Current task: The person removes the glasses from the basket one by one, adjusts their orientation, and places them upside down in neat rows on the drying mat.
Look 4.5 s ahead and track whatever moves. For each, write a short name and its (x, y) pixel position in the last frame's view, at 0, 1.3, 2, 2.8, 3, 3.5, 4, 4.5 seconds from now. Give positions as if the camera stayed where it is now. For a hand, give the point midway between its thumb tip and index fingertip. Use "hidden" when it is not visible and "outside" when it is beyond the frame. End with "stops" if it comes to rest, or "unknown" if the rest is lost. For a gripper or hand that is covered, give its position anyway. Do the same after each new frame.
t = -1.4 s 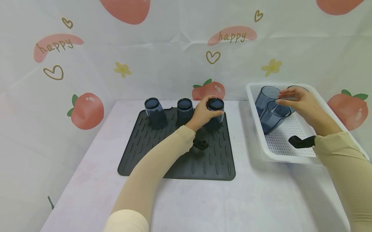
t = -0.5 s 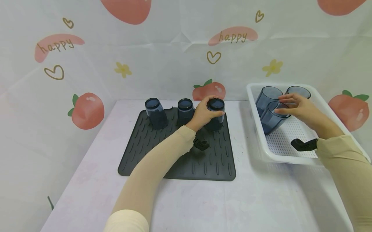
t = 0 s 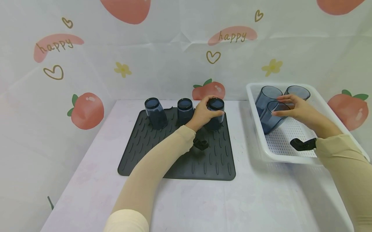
translucent blue drinking glass: (273, 117) (273, 117) (274, 119) (278, 121) (280, 120) (287, 114) (291, 107) (286, 104)
left hand: (219, 105) (219, 105) (220, 105) (219, 101) (219, 100) (214, 99) (209, 105) (207, 112)
right hand: (275, 105) (272, 109) (273, 111) (278, 112) (281, 110) (290, 105) (300, 96) (298, 97)

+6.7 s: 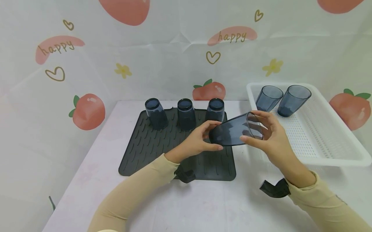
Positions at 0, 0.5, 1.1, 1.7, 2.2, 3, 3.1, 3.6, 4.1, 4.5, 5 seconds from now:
translucent blue drinking glass: (237, 130) (231, 133) (224, 134) (220, 136) (214, 141) (196, 139) (194, 139) (178, 138) (161, 138) (149, 136) (143, 139)
left hand: (220, 136) (219, 138) (211, 136) (205, 128) (206, 128) (190, 127) (188, 128) (174, 128) (155, 128) (142, 128) (137, 129)
right hand: (246, 125) (242, 127) (238, 132) (230, 142) (224, 151) (227, 166) (228, 168) (230, 172) (230, 173) stops

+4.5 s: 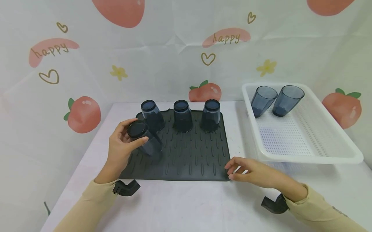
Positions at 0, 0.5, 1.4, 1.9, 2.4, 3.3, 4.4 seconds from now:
right hand: (227, 175) (227, 175) (227, 175) (226, 176) (227, 176) (247, 135) (297, 71)

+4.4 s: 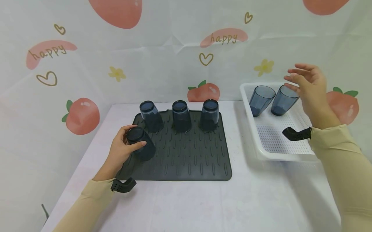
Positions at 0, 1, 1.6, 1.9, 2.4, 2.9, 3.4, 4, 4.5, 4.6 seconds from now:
translucent blue drinking glass: (285, 101) (285, 101) (285, 101) (285, 101) (283, 100) (283, 100) (282, 102) (284, 107) (290, 111) (290, 111)
right hand: (294, 70) (294, 75) (290, 82) (289, 84) (288, 88) (288, 89) (287, 91) (288, 96) (294, 99) (295, 99)

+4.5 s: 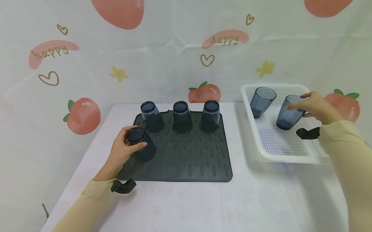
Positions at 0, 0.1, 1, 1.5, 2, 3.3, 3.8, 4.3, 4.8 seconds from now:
translucent blue drinking glass: (291, 112) (292, 112) (293, 113) (290, 112) (289, 112) (270, 112) (260, 116) (247, 120) (236, 126)
left hand: (138, 135) (138, 135) (138, 136) (139, 136) (137, 134) (160, 125) (175, 128) (185, 131) (191, 134)
right hand: (295, 101) (297, 101) (300, 102) (296, 102) (294, 102) (279, 105) (268, 109) (254, 113) (243, 120)

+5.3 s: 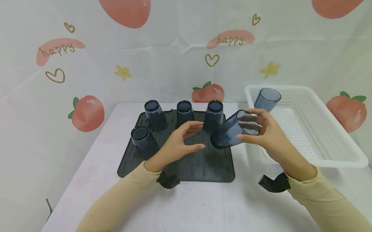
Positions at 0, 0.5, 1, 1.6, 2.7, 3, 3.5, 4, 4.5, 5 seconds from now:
translucent blue drinking glass: (234, 130) (229, 133) (224, 135) (219, 135) (211, 140) (208, 140) (202, 141) (193, 141) (186, 140) (184, 141)
left hand: (201, 136) (208, 140) (211, 143) (210, 143) (199, 134) (202, 132) (196, 129) (190, 129) (184, 130) (184, 132)
right hand: (241, 124) (235, 127) (230, 129) (227, 129) (221, 148) (216, 151) (221, 154) (225, 158) (227, 159) (228, 160)

